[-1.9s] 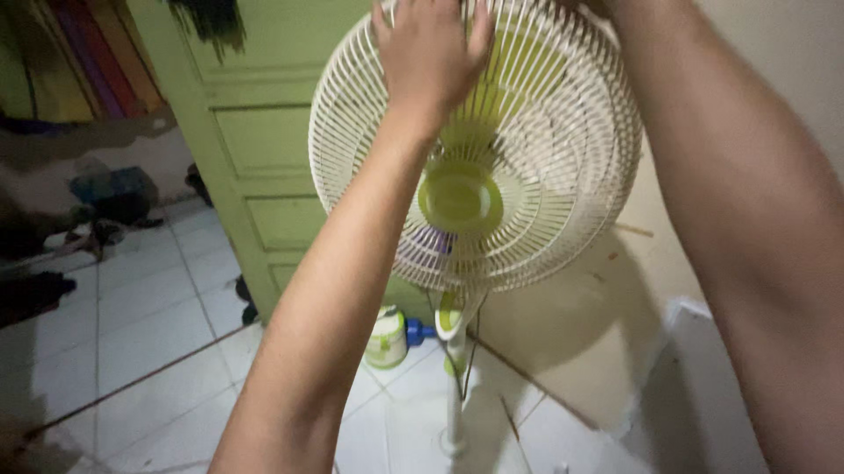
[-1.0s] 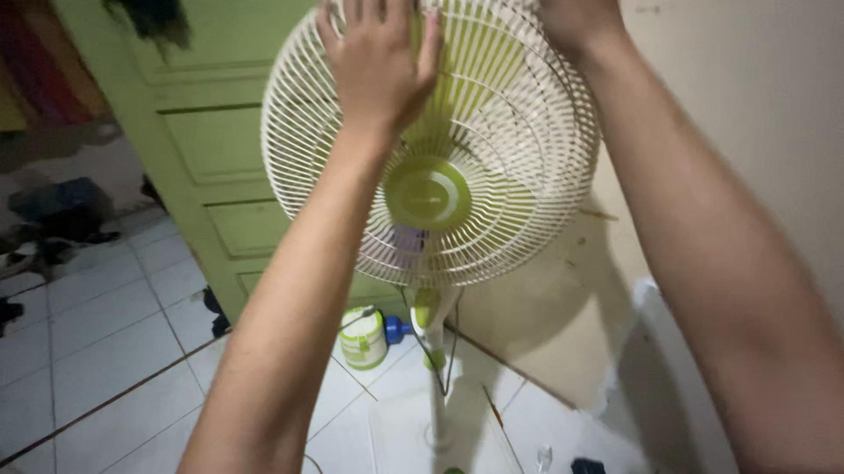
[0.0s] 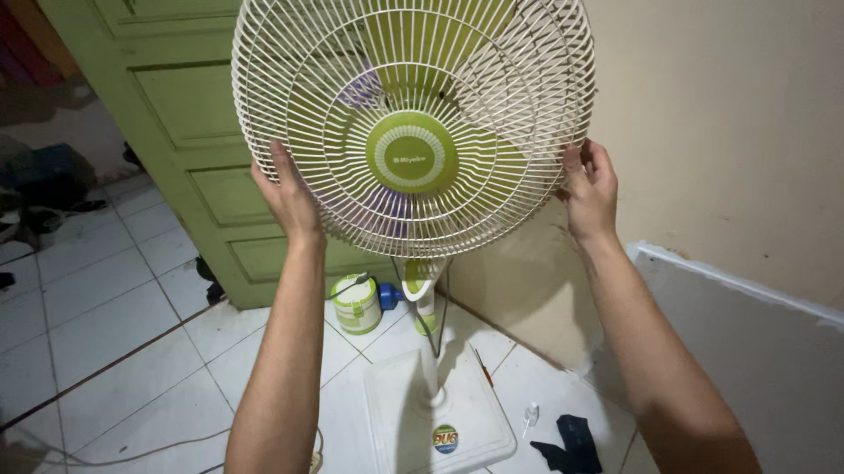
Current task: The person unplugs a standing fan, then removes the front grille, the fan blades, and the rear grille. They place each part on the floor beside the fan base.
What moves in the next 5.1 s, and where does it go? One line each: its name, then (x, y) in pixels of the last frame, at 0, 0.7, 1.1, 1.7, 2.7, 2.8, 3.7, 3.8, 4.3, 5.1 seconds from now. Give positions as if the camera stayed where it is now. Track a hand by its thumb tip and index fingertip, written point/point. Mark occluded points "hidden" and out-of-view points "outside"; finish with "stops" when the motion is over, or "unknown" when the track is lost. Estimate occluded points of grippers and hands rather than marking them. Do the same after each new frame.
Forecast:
white front fan grille with green badge: (411, 126) (425, 138) (450, 168) (505, 221) (690, 298) (693, 308) (691, 331) (692, 332) (716, 378) (749, 409)
left hand: (273, 147)/(261, 145) (277, 160)/(268, 152) (306, 194)/(292, 184) (370, 257)/(357, 242) (516, 301)/(506, 279) (522, 308)/(511, 287) (534, 323)/(518, 306) (536, 325)/(521, 309) (571, 352)/(555, 335) (594, 361)/(579, 348)
right hand: (575, 147)/(571, 136) (586, 161)/(590, 135) (611, 200)/(615, 175) (671, 261)/(667, 234) outside outside outside outside outside outside

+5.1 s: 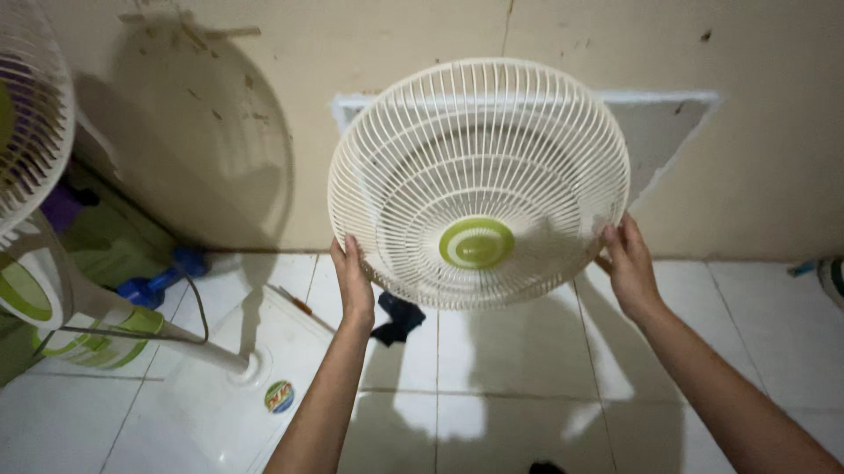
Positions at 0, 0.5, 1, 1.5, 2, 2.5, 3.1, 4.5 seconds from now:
white front fan grille with green badge: (477, 204) (479, 218) (480, 277) (474, 297) (482, 315) (485, 315) (480, 322) (457, 335)
left hand: (345, 238)/(342, 231) (324, 235)/(351, 244) (350, 252)/(369, 244) (357, 286)/(370, 282) (391, 311)/(399, 313) (404, 311)/(406, 321) (403, 317)/(402, 328) (317, 312)/(302, 293)
right hand: (610, 226)/(610, 208) (608, 238)/(610, 215) (621, 248)/(581, 252) (593, 271)/(573, 282) (569, 298)/(570, 303) (559, 305)/(576, 305) (553, 307)/(568, 305) (453, 277)/(454, 239)

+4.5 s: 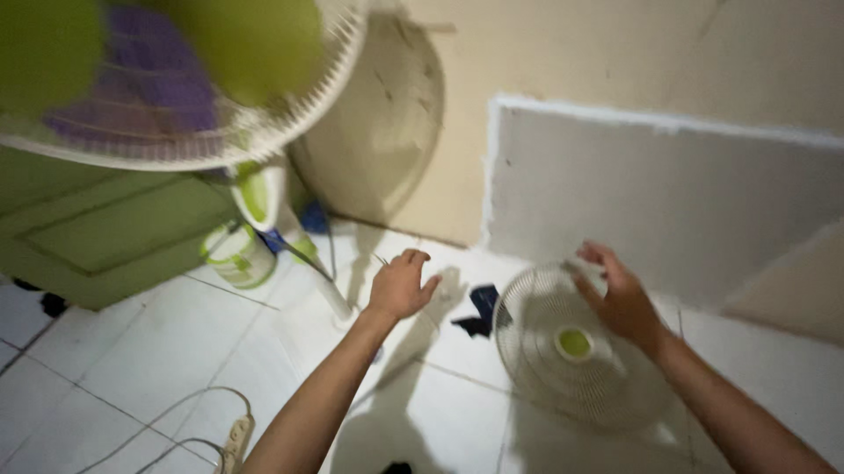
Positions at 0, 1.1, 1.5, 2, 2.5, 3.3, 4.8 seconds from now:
green three-blade fan propeller: (145, 26) (145, 26) (145, 26) (145, 26) outside outside outside
left hand: (437, 278)/(425, 258) (265, 232)/(233, 203) (204, 154)/(151, 119) (196, 61)/outside (206, 51)/outside (209, 42)/outside (220, 48)/outside
right hand: (577, 281)/(586, 246) (411, 227)/(414, 181) (297, 112)/(295, 75) (186, 3)/outside (193, 2)/outside (191, 1)/outside outside

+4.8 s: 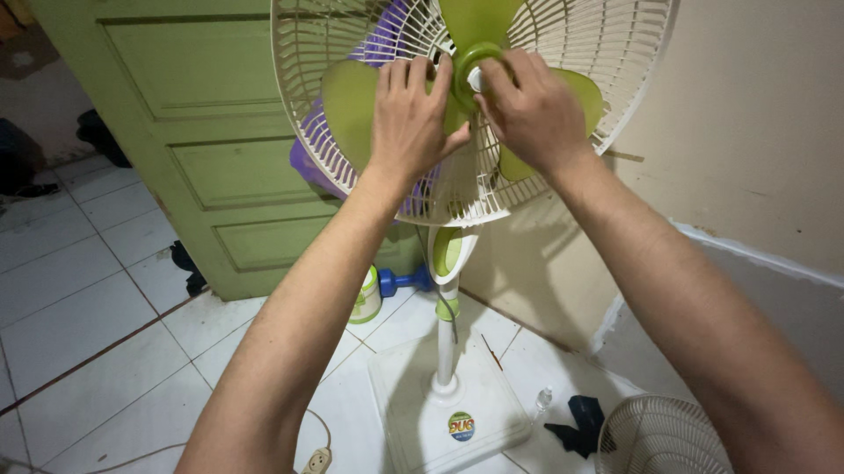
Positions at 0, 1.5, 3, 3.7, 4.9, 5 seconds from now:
left hand: (467, 129)/(442, 55) (450, 172)/(414, 98) (454, 173)/(418, 100) stops

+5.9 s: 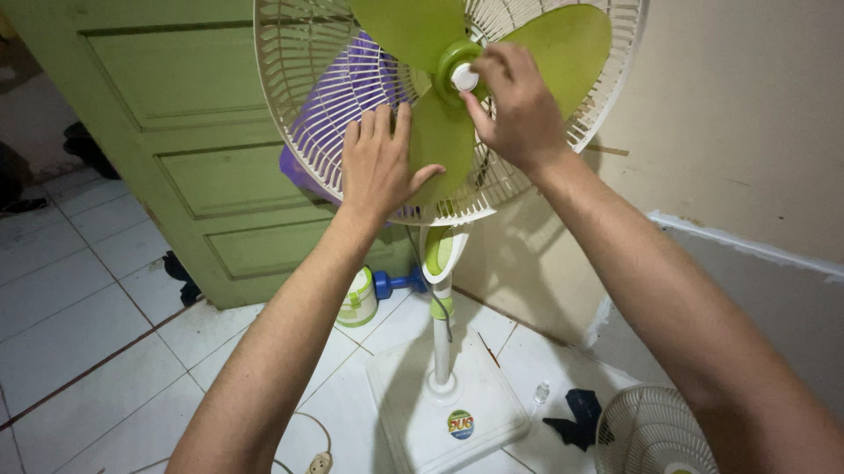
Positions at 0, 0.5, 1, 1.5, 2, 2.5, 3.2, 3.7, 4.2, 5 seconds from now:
left hand: (442, 173)/(401, 103) (444, 174)/(404, 103) (428, 171)/(399, 94) stops

